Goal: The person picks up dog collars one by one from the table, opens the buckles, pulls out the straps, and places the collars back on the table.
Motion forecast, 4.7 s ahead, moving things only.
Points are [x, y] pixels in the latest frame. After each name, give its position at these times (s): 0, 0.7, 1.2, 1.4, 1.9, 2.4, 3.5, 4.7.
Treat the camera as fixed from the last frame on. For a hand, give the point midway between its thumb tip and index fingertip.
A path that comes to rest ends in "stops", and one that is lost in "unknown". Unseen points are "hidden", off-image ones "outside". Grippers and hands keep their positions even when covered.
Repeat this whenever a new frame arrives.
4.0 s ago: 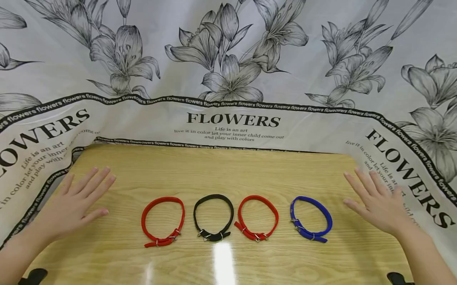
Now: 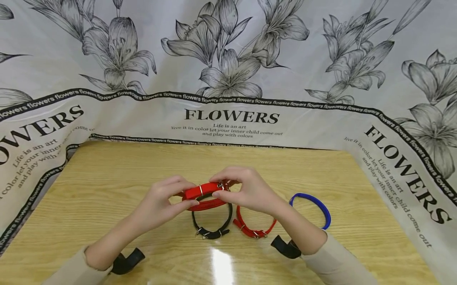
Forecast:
right hand: [219, 189] [218, 198] [223, 194] [225, 193] [224, 192] [224, 189] [239, 193] [242, 194]

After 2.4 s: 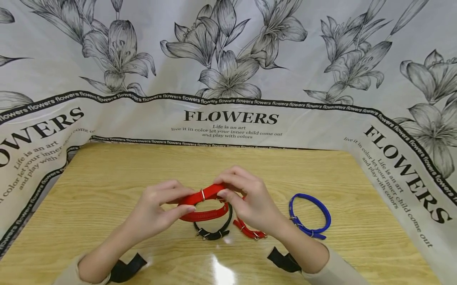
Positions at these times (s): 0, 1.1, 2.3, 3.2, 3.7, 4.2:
red dog collar: [204, 203] [209, 195] [212, 201] [212, 202] [213, 204] [211, 198]
left hand: [205, 203] [200, 195] [203, 196] [203, 198] [205, 203] [198, 187]
right hand: [223, 189] [238, 194] stops

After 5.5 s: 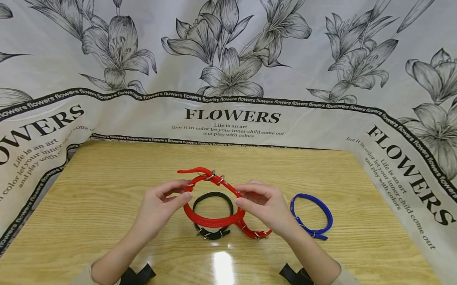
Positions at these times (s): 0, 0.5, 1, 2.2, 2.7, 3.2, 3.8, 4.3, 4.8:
red dog collar: [213, 199] [217, 202] [220, 206] [222, 208] [222, 210] [224, 213] [224, 210] stops
left hand: [199, 190] [203, 193] [206, 194] [210, 199] [210, 200] [209, 196] [211, 196] [212, 196] [212, 192]

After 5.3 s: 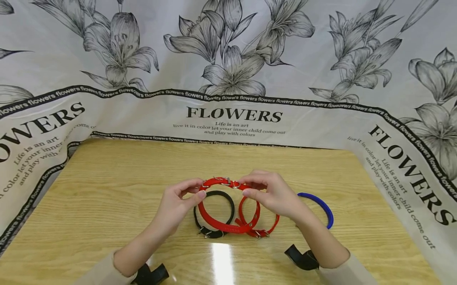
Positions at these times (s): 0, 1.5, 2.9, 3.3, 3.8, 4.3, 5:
red dog collar: [228, 206] [225, 186] [230, 154] [231, 147] [229, 142] [229, 154] [228, 155]
left hand: [213, 189] [174, 149] [171, 139] [172, 138] [174, 136] [179, 143] [175, 145]
right hand: [247, 189] [288, 156] [304, 141] [304, 141] [301, 146] [293, 150] [291, 151]

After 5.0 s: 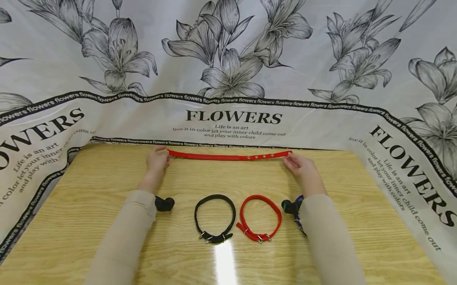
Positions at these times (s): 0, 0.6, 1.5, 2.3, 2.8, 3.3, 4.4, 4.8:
black dog collar: [216, 219] [216, 219] [216, 219] [215, 218] [214, 218] [217, 208] [222, 205] [224, 209]
left hand: [175, 149] [165, 147] [215, 213] [224, 240] [223, 240] [224, 224] [228, 205] [230, 205]
right hand: [292, 153] [300, 150] [249, 192] [228, 231] [229, 237] [231, 220] [232, 201] [231, 203]

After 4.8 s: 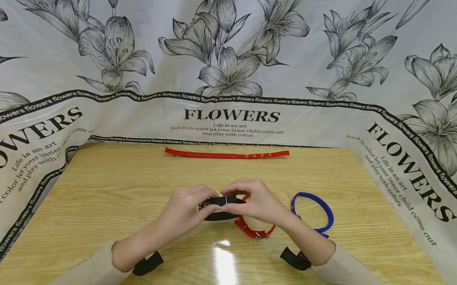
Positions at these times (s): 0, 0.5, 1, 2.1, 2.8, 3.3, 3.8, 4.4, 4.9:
black dog collar: [222, 207] [227, 204] [229, 207] [218, 203] [218, 201] [216, 199] [213, 199] [213, 198] [215, 193]
left hand: [228, 203] [226, 199] [224, 195] [232, 200] [230, 200] [227, 200] [226, 199] [225, 200] [213, 198]
right hand: [229, 201] [231, 200] [235, 195] [237, 192] [240, 189] [242, 188] [244, 186] [246, 188] [267, 176]

